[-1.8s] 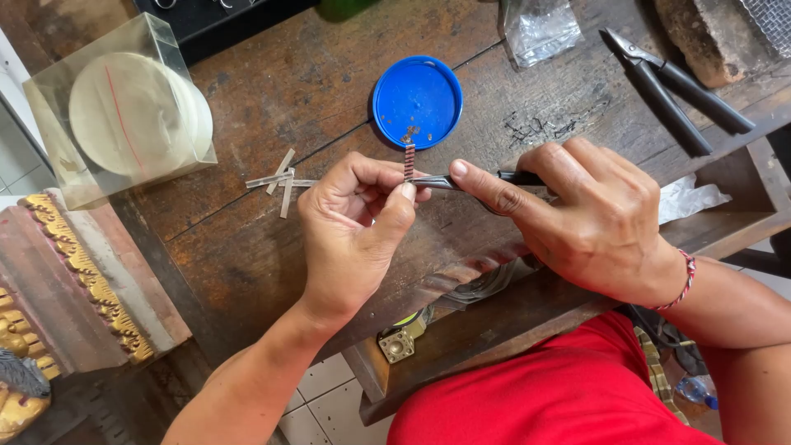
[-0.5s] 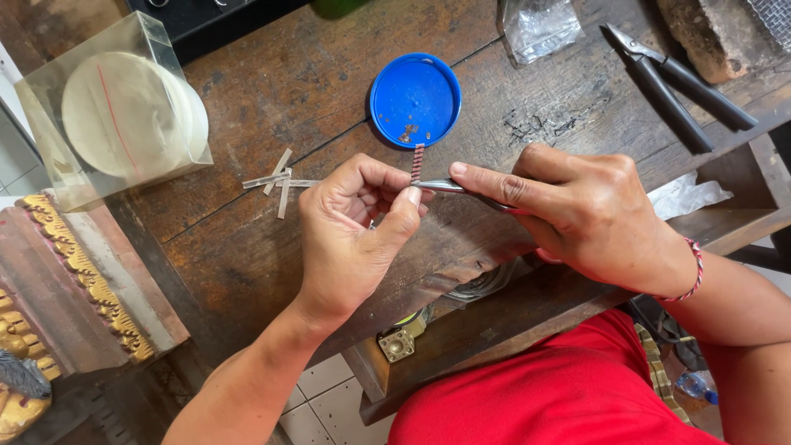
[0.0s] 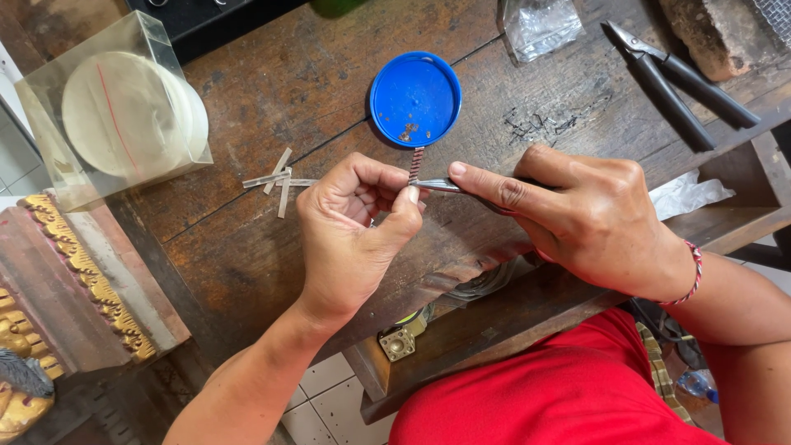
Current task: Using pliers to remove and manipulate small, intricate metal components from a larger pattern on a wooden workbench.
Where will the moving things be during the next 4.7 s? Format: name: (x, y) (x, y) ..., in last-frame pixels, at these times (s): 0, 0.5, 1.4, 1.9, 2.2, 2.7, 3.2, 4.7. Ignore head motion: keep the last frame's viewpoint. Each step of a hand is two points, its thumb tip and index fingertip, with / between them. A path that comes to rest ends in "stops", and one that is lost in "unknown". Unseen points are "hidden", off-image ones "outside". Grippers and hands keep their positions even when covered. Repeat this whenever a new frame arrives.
small ribbed metal link strip: (415, 167) (403, 165) (413, 162) (244, 169) (299, 209) (326, 212) (332, 215) (452, 193)
needle-nose pliers: (476, 192) (474, 182) (474, 188) (619, 141) (573, 168) (473, 174) (476, 186) (526, 222)
left hand: (416, 192)/(407, 187) (409, 188)/(400, 187) (414, 186)/(407, 183) (262, 177)/(247, 185) (321, 222)/(313, 237) (341, 227)/(332, 236) (343, 226)/(329, 236) (468, 216)/(461, 227)
right hand: (508, 188)/(459, 173) (509, 169)/(461, 161) (513, 183)/(464, 169) (616, 127)/(609, 98) (605, 157)/(565, 143) (502, 169)/(446, 173) (543, 185)/(448, 181) (553, 230)/(526, 201)

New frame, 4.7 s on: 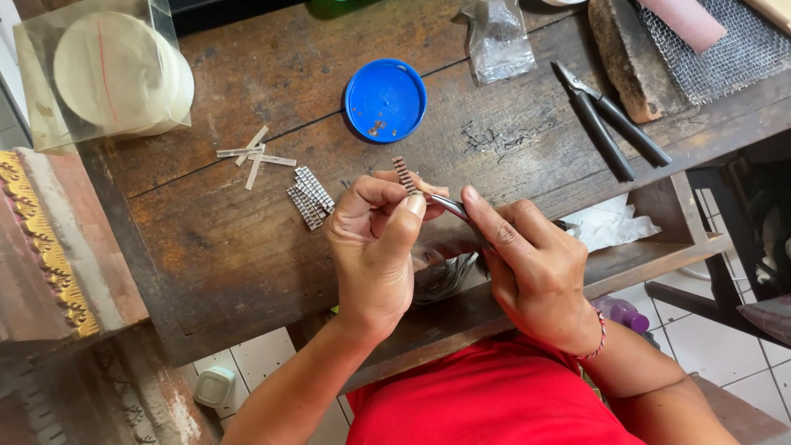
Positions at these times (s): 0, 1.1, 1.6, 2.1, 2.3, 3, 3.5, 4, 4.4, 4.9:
small ribbed metal link strip: (405, 177) (427, 176) (426, 171) (406, 173) (404, 175) (402, 179) (404, 182) (422, 175) (416, 172) (401, 176)
left hand: (417, 200)/(410, 208) (430, 197)/(423, 197) (429, 194)/(420, 197) (416, 195)/(406, 201) (413, 198)/(403, 204) (409, 200)/(404, 206) (412, 201)/(410, 210) (421, 206)/(420, 196) (420, 198)/(419, 193) (414, 195)/(409, 195)
right hand: (495, 229)/(471, 197) (506, 219)/(467, 186) (520, 213)/(470, 184) (496, 217)/(459, 185) (479, 226)/(454, 190) (513, 221)/(456, 188) (501, 217)/(455, 187) (501, 226)/(455, 186) (514, 223)/(467, 185) (492, 224)/(454, 185)

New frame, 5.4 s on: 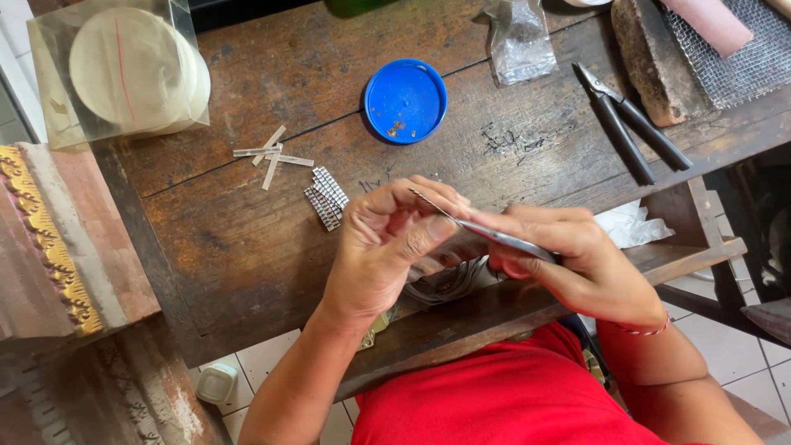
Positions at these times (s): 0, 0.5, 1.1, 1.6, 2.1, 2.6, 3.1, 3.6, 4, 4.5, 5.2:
small ribbed metal link strip: (431, 204) (427, 187) (432, 182) (439, 175) (437, 188) (321, 152) (404, 169) (396, 164) (419, 188) (425, 190) (441, 116)
needle-nose pliers: (509, 241) (491, 216) (493, 213) (495, 216) (486, 216) (503, 170) (475, 185) (473, 181) (478, 184) (478, 188) (527, 173)
left hand: (451, 227)/(451, 215) (441, 205)/(436, 197) (440, 201)/(436, 193) (442, 204)/(440, 205) (428, 215)/(426, 220) (337, 176)/(337, 183) (387, 189)/(388, 202) (378, 187)/(381, 195) (399, 198)/(404, 193) (410, 194)/(412, 189) (456, 157)/(458, 151)
right hand: (510, 254)/(468, 217) (509, 217)/(485, 182) (523, 208)/(482, 181) (525, 221)/(481, 184) (528, 210)/(466, 190) (544, 156)/(491, 152) (507, 180)/(439, 182) (499, 175)/(433, 187) (488, 187)/(434, 186) (486, 200)/(435, 191) (523, 181)/(505, 142)

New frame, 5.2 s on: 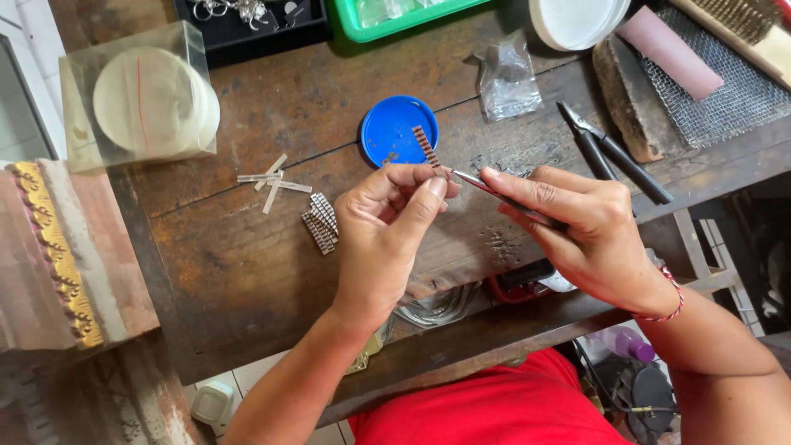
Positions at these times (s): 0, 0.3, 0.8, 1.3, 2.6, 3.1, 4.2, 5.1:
small ribbed metal link strip: (426, 147) (435, 155) (439, 174) (430, 173) (428, 168) (434, 175) (443, 177) (425, 173)
needle-nose pliers: (509, 201) (504, 204) (499, 209) (494, 201) (490, 190) (492, 190) (490, 206) (494, 196)
left hand: (440, 185)/(443, 179) (451, 190)/(447, 188) (444, 194)/(443, 204) (436, 193)/(434, 211) (433, 193)/(426, 200) (431, 196)/(427, 208) (436, 199)/(435, 208) (424, 198)/(422, 205)
right hand: (506, 209)/(488, 172) (510, 209)/(485, 175) (511, 215)/(480, 186) (514, 205)/(479, 181) (517, 184)/(473, 176) (530, 183)/(468, 185) (520, 203)/(478, 191) (516, 195)/(480, 180)

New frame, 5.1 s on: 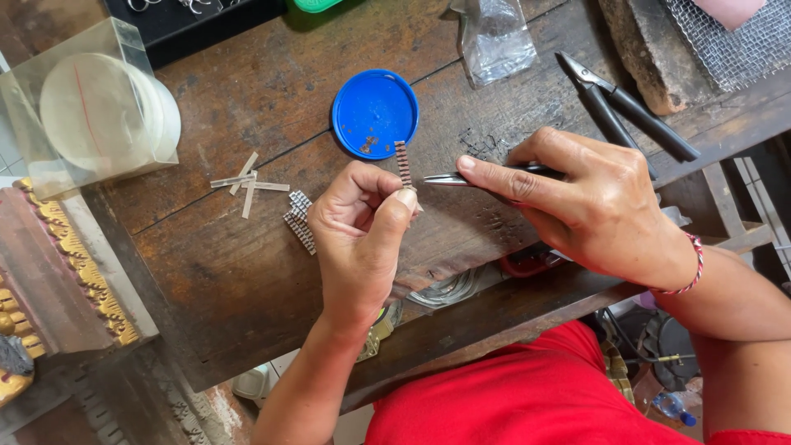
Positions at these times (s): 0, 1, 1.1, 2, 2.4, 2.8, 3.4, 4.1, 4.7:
small ribbed metal link strip: (403, 164) (257, 205) (259, 204) (267, 204) (272, 199) (272, 202) (300, 215) (277, 231) (260, 250)
needle-nose pliers: (484, 182) (483, 170) (486, 170) (473, 153) (428, 227) (459, 198) (481, 163) (458, 184) (421, 162)
left hand: (405, 192)/(404, 201) (263, 229)/(263, 231) (265, 229)/(266, 232) (271, 226)/(274, 228) (281, 222)/(278, 228) (275, 231)/(276, 233) (298, 242)/(292, 249) (279, 262)/(272, 266) (252, 277)/(256, 277)
right hand: (510, 177)/(467, 165) (513, 144)/(453, 166) (521, 144)/(456, 168) (538, 129)/(442, 150) (457, 223)/(404, 228) (483, 177)/(439, 195) (482, 149)/(463, 136) (481, 164)/(443, 166) (470, 141)/(376, 172)

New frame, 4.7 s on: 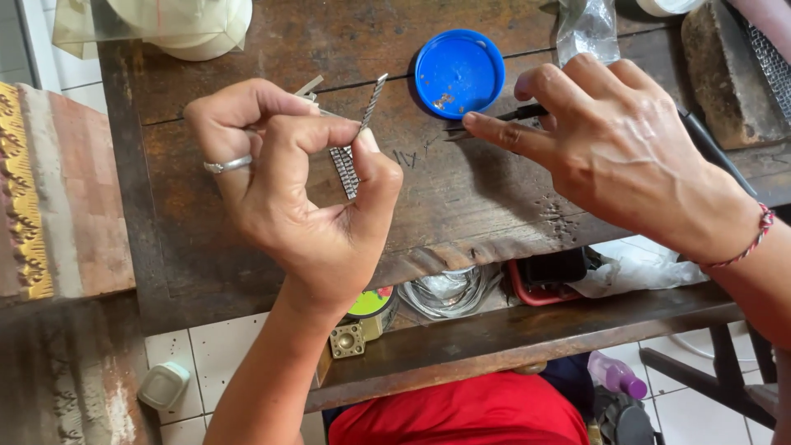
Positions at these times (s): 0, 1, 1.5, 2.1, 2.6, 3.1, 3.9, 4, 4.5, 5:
small ribbed metal link strip: (372, 103) (428, 114) (458, 140) (462, 138) (467, 144) (460, 146) (468, 137) (465, 143) (467, 151) (458, 125)
needle-nose pliers: (509, 117) (509, 151) (519, 155) (513, 159) (515, 154) (514, 145) (524, 151) (524, 150) (522, 150) (539, 143)
left hand: (350, 132)/(348, 142) (403, 138)/(403, 147) (425, 159)/(430, 164) (427, 156)/(432, 164) (428, 158)/(430, 166) (421, 160)/(426, 166) (429, 156)/(431, 161) (425, 160)/(430, 160) (430, 162)/(439, 159) (447, 158)/(442, 165)
right hand: (565, 109)/(461, 115) (564, 153)/(468, 145) (562, 160)/(478, 145) (563, 177)/(473, 149) (569, 156)/(480, 144) (572, 143)/(475, 138) (570, 159)/(481, 144) (575, 149)/(480, 145) (570, 153)/(482, 142) (569, 158)/(520, 131)

